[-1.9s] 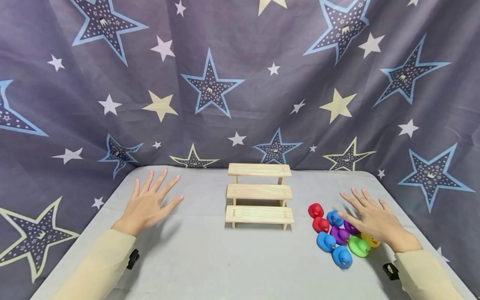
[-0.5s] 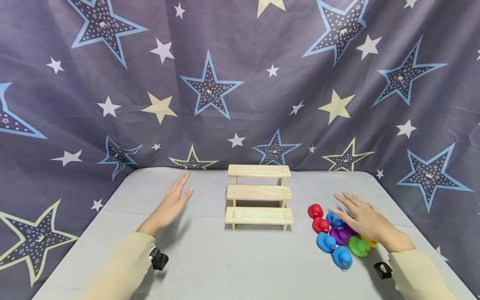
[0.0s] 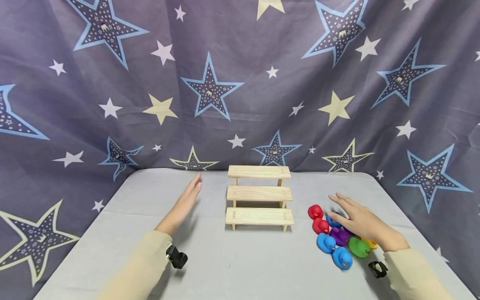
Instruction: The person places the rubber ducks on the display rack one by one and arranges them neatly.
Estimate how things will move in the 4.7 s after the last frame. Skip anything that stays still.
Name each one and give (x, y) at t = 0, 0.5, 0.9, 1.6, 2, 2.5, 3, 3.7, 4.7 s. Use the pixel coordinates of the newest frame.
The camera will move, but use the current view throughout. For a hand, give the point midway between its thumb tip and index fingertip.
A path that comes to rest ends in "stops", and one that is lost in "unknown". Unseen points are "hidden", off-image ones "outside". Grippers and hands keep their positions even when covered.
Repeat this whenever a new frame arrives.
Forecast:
red rubber duck: (315, 212) (315, 212) (315, 212) (315, 212) (315, 212) (315, 211) (315, 210) (317, 205) (307, 181)
left hand: (196, 177) (213, 183) (221, 188) stops
right hand: (323, 205) (321, 205) (318, 205) (313, 207) (308, 208) (305, 210) (305, 211) (307, 206) (297, 181)

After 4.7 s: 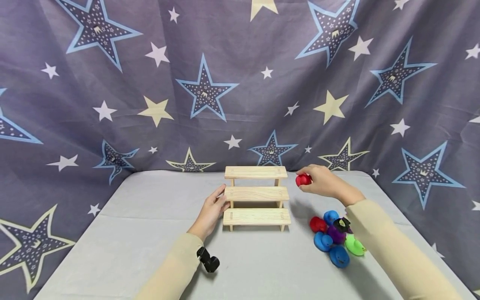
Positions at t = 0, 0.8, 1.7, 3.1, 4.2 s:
red rubber duck: (303, 180) (264, 176) (239, 167) stops
right hand: (293, 181) (254, 175) (231, 167) (236, 168) (279, 176)

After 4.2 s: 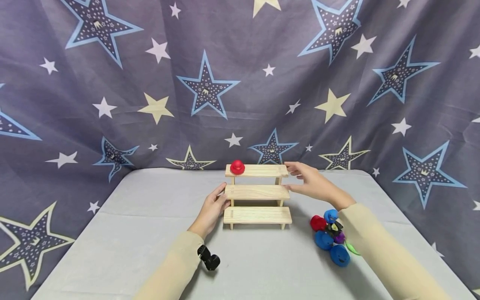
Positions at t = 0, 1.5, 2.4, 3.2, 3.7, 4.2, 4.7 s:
blue rubber duck: (331, 216) (331, 216) (331, 215) (331, 213) (332, 201) (325, 193) (311, 185)
right hand: (280, 174) (320, 212) (321, 216) (322, 214) (320, 202) (313, 193) (300, 185)

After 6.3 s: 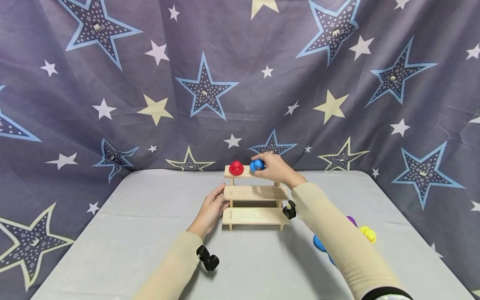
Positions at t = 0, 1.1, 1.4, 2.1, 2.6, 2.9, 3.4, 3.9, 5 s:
right hand: (247, 165) (248, 165) (252, 166) (268, 172) (280, 175) (287, 180) (297, 196) (306, 216) (310, 226)

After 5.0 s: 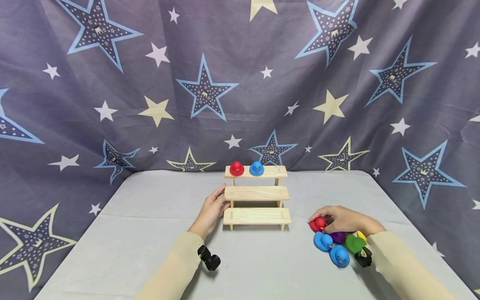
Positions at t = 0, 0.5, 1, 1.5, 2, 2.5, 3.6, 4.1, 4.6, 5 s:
red rubber duck: (318, 224) (318, 224) (318, 224) (317, 224) (318, 216) (314, 206) (284, 174) (278, 168) stops
right hand: (311, 226) (311, 226) (311, 226) (311, 226) (311, 217) (307, 207) (278, 176) (272, 170) stops

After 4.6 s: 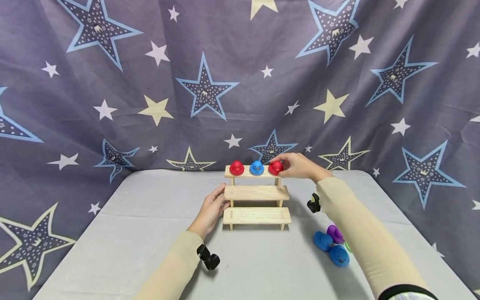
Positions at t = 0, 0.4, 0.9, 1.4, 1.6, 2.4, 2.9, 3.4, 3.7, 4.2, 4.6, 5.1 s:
right hand: (270, 169) (270, 168) (271, 168) (279, 171) (282, 174) (296, 195) (302, 211) (309, 235) (311, 240) stops

